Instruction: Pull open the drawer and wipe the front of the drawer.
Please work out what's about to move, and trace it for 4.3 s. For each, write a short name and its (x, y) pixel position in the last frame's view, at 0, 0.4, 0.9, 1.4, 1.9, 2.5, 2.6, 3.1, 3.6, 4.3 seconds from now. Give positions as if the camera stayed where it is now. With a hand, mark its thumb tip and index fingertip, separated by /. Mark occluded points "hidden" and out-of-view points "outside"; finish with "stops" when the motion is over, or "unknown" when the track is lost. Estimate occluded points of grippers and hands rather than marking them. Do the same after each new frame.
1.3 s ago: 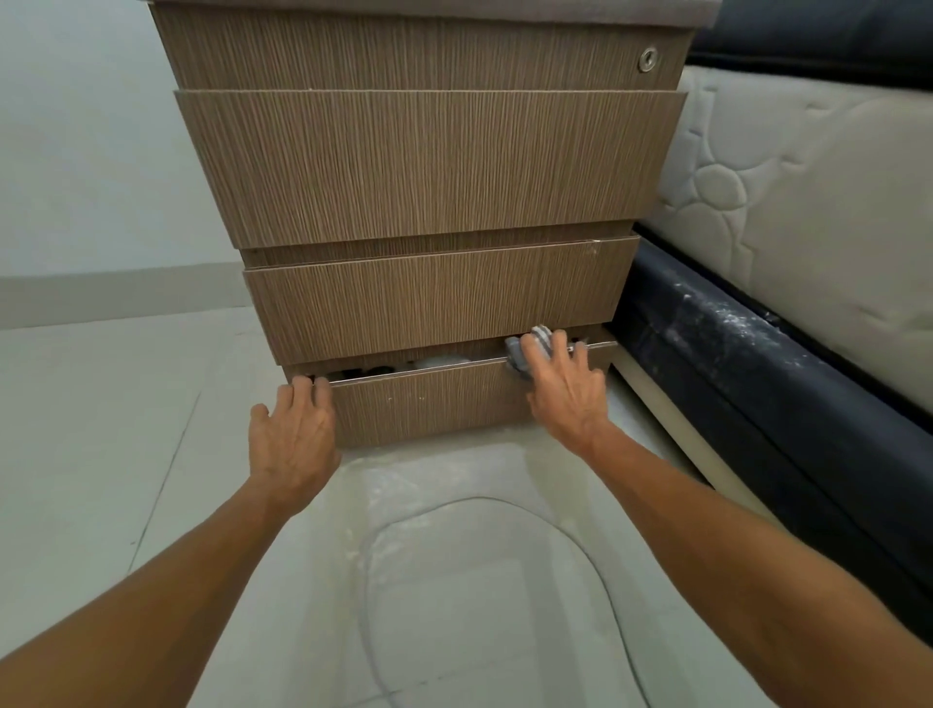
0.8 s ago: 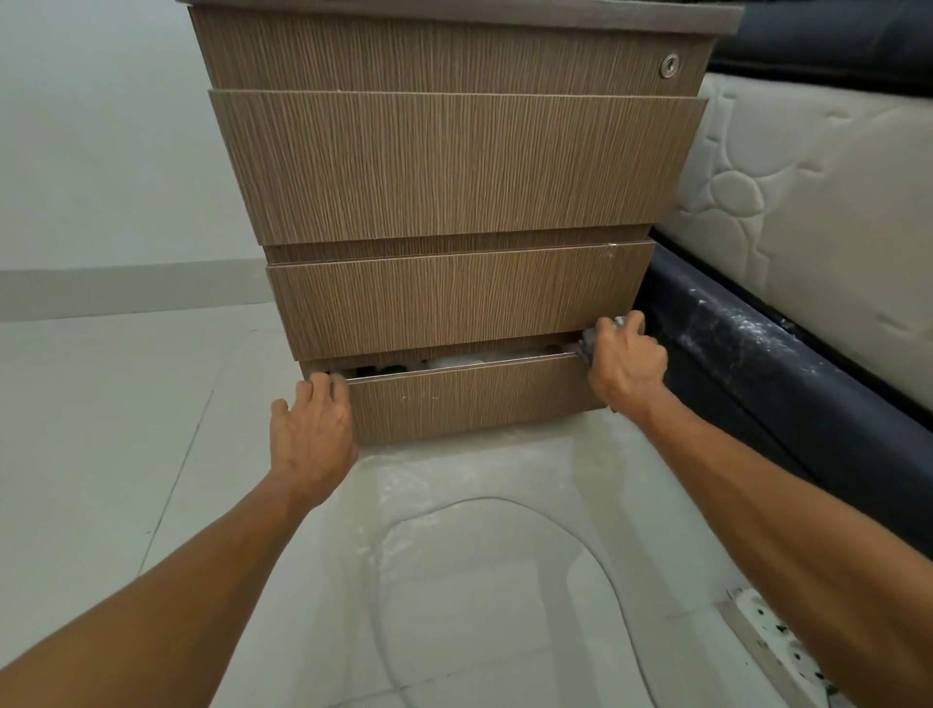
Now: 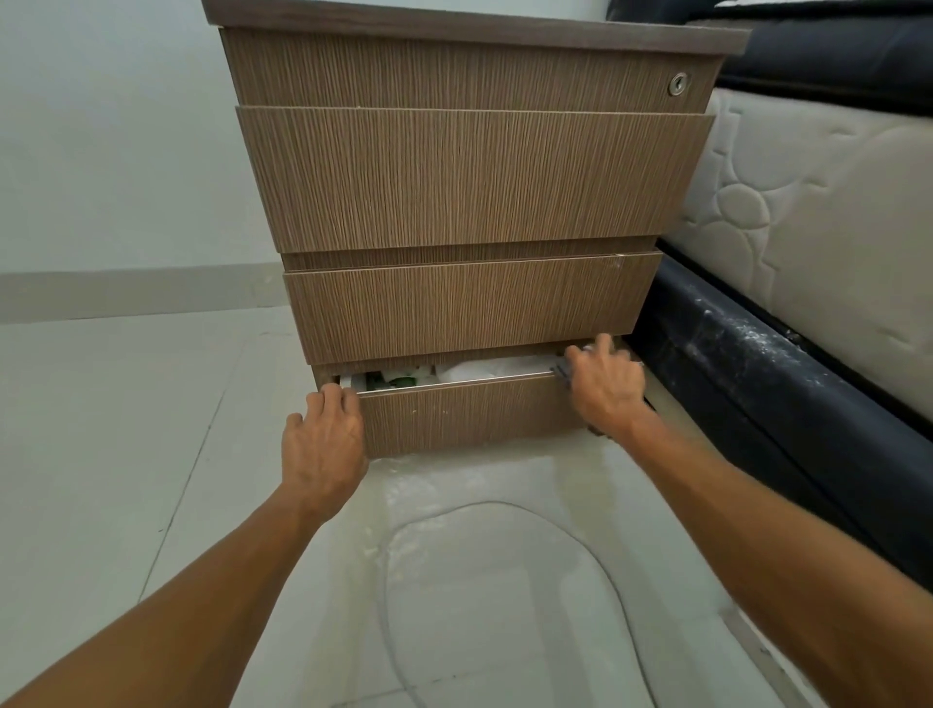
gray plaid rag: (577, 368) (651, 442) (571, 382) (462, 384) (335, 444) (412, 425) (436, 421) (591, 399) (535, 418) (271, 496)
brown wood-grain drawer: (474, 412) (484, 412) (471, 405) (483, 393) (476, 389) stops
left hand: (342, 452)/(337, 412) (347, 446)/(342, 408) (351, 435)/(345, 378) (324, 429)/(336, 376) (325, 420)/(335, 368) (360, 440)/(387, 381) (363, 441)/(391, 380) (363, 440)/(392, 379) (310, 442)/(340, 381) (192, 481)/(195, 429)
right hand: (576, 375)/(579, 358) (640, 411)/(678, 404) (591, 367)/(611, 369) (481, 377)/(504, 378) (345, 430)/(365, 425) (433, 411)/(431, 408) (463, 407)/(464, 403) (612, 400)/(611, 393) (535, 415)/(544, 404) (285, 479)/(276, 473)

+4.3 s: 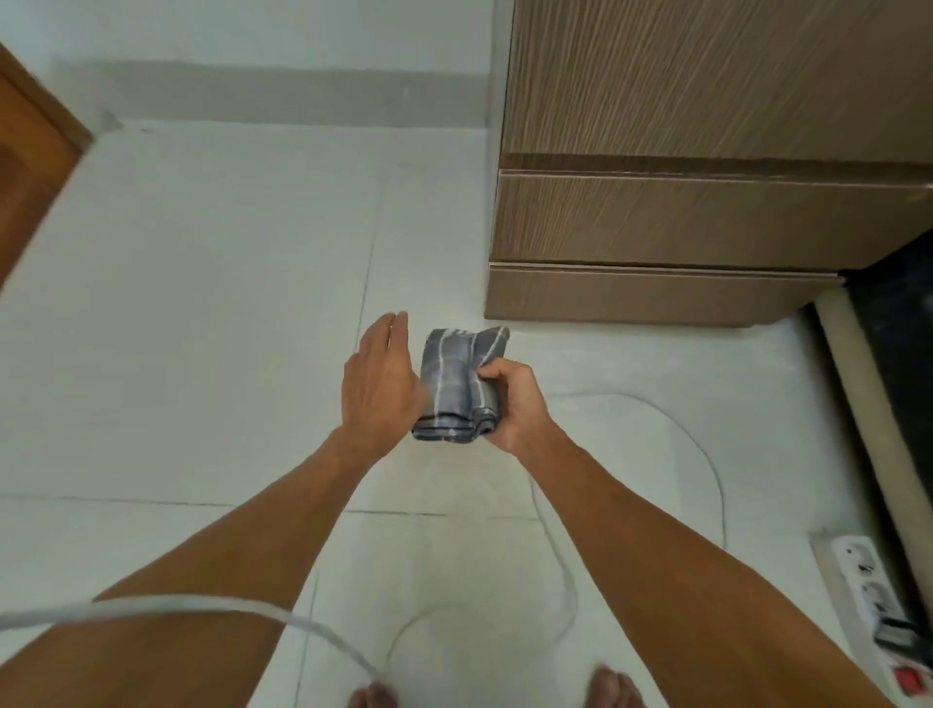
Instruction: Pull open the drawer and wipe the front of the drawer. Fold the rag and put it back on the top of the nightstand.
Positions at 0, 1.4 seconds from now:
gray plaid rag: (461, 384) outside
left hand: (406, 368)/(400, 318) outside
right hand: (475, 374)/(461, 361) outside

